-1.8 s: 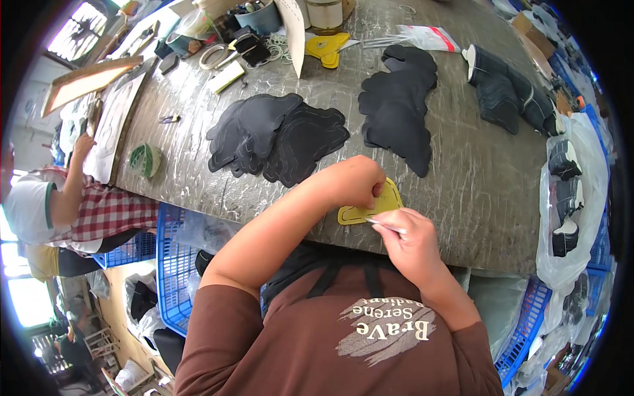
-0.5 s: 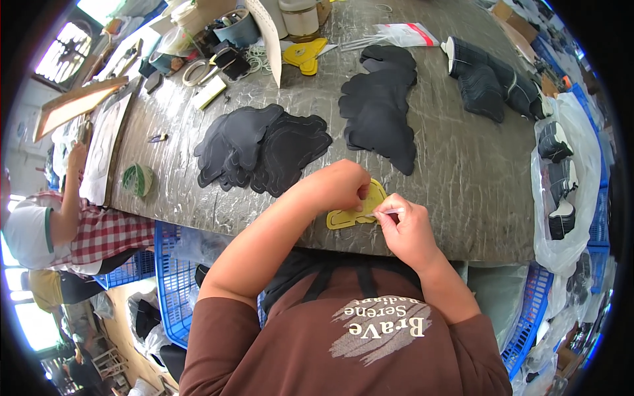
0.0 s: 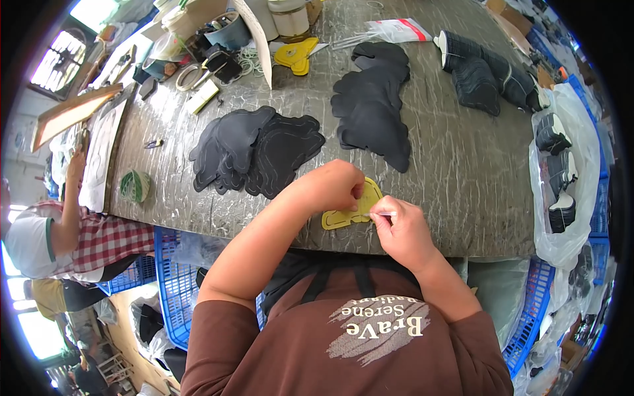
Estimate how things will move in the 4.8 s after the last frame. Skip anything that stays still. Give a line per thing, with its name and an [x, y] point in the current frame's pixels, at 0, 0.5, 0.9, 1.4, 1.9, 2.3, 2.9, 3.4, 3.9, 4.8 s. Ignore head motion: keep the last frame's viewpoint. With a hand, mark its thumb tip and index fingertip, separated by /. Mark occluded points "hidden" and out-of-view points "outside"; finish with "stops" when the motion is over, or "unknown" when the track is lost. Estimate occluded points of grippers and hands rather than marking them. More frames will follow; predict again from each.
yellow slotted template: [358, 205] [359, 204] [360, 206] [361, 205] [258, 135] [351, 199] stops
thin white marking pen: [376, 216] [381, 217] [391, 219] [419, 192] [397, 162] [384, 205] [385, 211] [385, 212] [386, 213] [378, 182]
black leather piece: [377, 137] [377, 137] [377, 137] [377, 137] [372, 151] [371, 192] hidden hidden hidden hidden
left hand: [347, 208]/[351, 197] [347, 208]/[350, 196] [349, 209]/[351, 197] [345, 199]/[352, 172] [249, 137]/[243, 130] [343, 188]/[336, 169] [335, 223]/[335, 208] [338, 223]/[341, 211] [337, 222]/[342, 211] [377, 255]/[361, 215]
right hand: [371, 215]/[378, 214] [377, 218]/[384, 217] [389, 219]/[394, 219] [415, 194]/[414, 190] [393, 183]/[400, 167] [377, 226]/[384, 205] [378, 225]/[384, 209] [380, 225]/[385, 209] [381, 225]/[386, 209] [368, 183]/[371, 183]

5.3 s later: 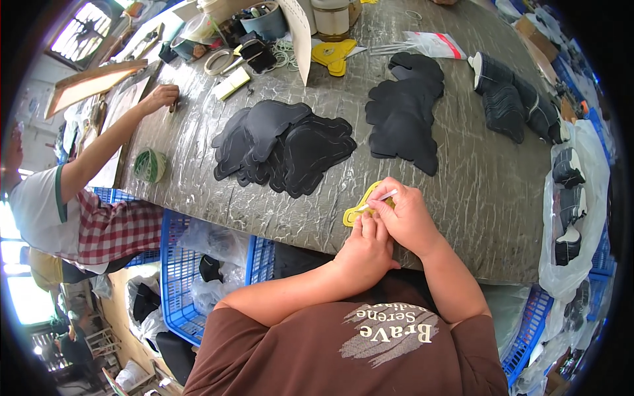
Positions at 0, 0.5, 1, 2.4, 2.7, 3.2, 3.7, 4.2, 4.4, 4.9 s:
yellow slotted template: [371, 203] [373, 206] [377, 205] hidden [381, 205] stops
thin white marking pen: [378, 200] [387, 188] [399, 178] [420, 200] [425, 218] [433, 238] [422, 237] [365, 224] stops
right hand: [371, 202]/[374, 200] [381, 187]/[387, 185] [391, 176]/[396, 177] [415, 198]/[421, 200] [417, 217]/[424, 218] [426, 235]/[433, 238] [419, 235]/[426, 237] [360, 228]/[366, 225] [359, 228]/[364, 227] [364, 230]/[371, 228]

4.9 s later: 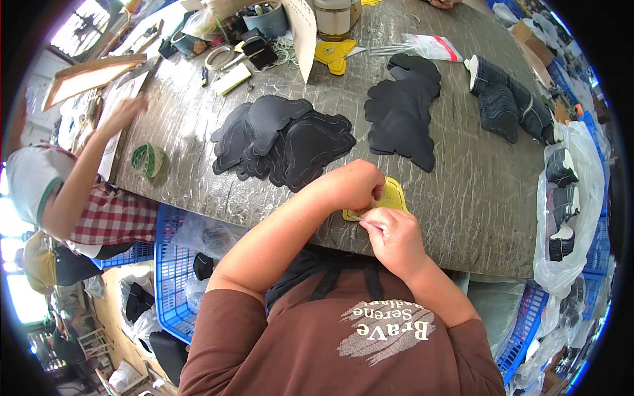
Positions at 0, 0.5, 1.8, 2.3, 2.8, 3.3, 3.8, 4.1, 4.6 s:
yellow slotted template: [382, 200] [380, 201] [381, 204] [379, 204] [302, 139] [325, 165] [314, 152] [319, 163] [338, 178]
thin white marking pen: [368, 222] [389, 217] [414, 226] [431, 163] [419, 190] [421, 178] [422, 167] [423, 160] [424, 199]
black leather piece: hidden hidden hidden hidden [338, 149] [328, 129] stops
black leather piece: [402, 139] [402, 139] [402, 139] [402, 139] [402, 139] [402, 139] [402, 139] [397, 152] [391, 190]
left hand: [369, 208]/[372, 197] [366, 207]/[369, 197] [367, 209]/[369, 198] [363, 196]/[371, 170] [283, 139]/[281, 137] [313, 159]/[310, 161] [303, 145]/[298, 148] [302, 154]/[303, 157] [323, 167]/[323, 158]
right hand: [363, 224]/[370, 222] [386, 217]/[394, 217] [412, 225]/[418, 226] [430, 172]/[429, 166] [417, 199]/[424, 193] [445, 286]/[457, 259] [439, 203]/[448, 186] [415, 173]/[425, 162] [408, 208]/[415, 200]

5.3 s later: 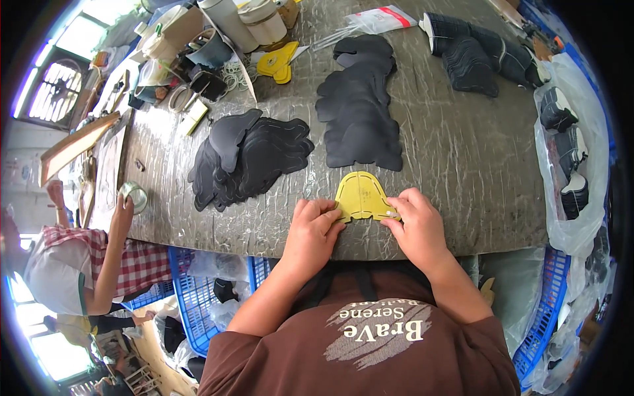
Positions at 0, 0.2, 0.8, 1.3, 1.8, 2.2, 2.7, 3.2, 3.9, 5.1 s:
thin white marking pen: [392, 213] [393, 214] [393, 215] [378, 205] [361, 193] [355, 194] [359, 183] [370, 166] [377, 165] [409, 207]
left hand: [339, 227]/[339, 212] [341, 226]/[340, 215] [343, 226]/[344, 217] [375, 248]/[366, 212] [386, 258]/[366, 217] [388, 259]/[367, 219] [388, 257]/[367, 213] stops
right hand: [385, 224]/[390, 204] [386, 224]/[390, 204] [388, 224]/[391, 205] [390, 221]/[393, 205] [355, 195]/[357, 194] [351, 192]/[355, 191] [353, 180]/[359, 180] [362, 164]/[370, 164] [370, 162]/[377, 161] [405, 205]/[411, 206]

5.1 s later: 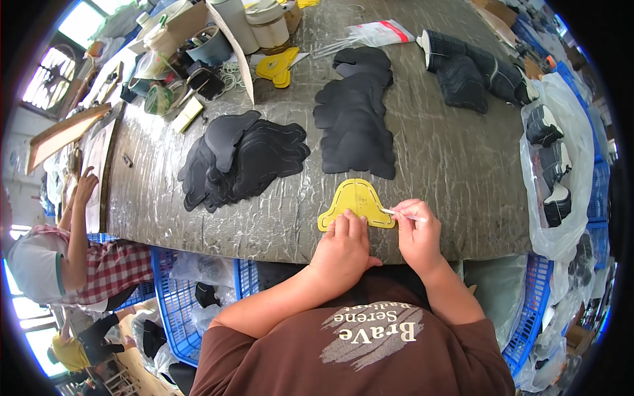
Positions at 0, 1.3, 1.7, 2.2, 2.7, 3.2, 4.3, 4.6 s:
yellow slotted template: [357, 203] [359, 201] [360, 201] [358, 202] [356, 203] [356, 204] [260, 152] [331, 204]
thin white marking pen: [400, 214] [343, 224] [342, 227] [366, 214] [378, 210] [383, 212] [386, 160] [384, 209]
black leather piece: [359, 154] [359, 154] [359, 154] [359, 154] [359, 154] [359, 154] [358, 160] [364, 218]
left hand: [374, 263]/[359, 219] [347, 210]/[346, 198] [348, 210]/[346, 199] [347, 210]/[346, 202] [346, 210]/[346, 202] [346, 210]/[344, 201] [255, 154]/[248, 145] [322, 189]/[318, 175]
right hand: [396, 212]/[402, 213] [342, 226]/[345, 223] [335, 226]/[340, 224] [356, 216]/[365, 214] [368, 212]/[376, 210] [376, 214]/[384, 213] [379, 185]/[387, 170] [376, 234]/[384, 212]

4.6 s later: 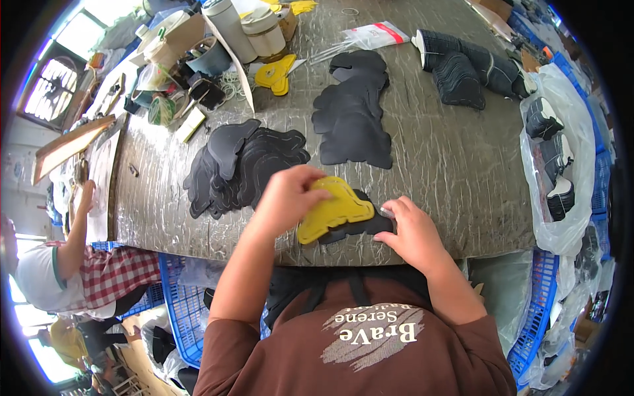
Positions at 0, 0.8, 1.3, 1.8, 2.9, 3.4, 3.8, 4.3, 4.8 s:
yellow slotted template: [332, 208] [354, 214] [356, 212] [345, 213] [352, 214] stops
thin white marking pen: [385, 211] [384, 221] [385, 219] [356, 204] [358, 182] [365, 179] [367, 180] [384, 189] [400, 213]
left hand: [323, 193]/[318, 180] [333, 245]/[334, 234] [351, 253]/[350, 231] [368, 269]/[351, 235] [369, 270]/[356, 230] stops
right hand: [378, 236]/[385, 214] [378, 236]/[382, 219] [379, 234]/[383, 219] [347, 205]/[352, 209] [349, 183]/[356, 182] [357, 178]/[364, 177] [358, 180]/[366, 179] [376, 189]/[382, 188] [390, 211]/[395, 212]

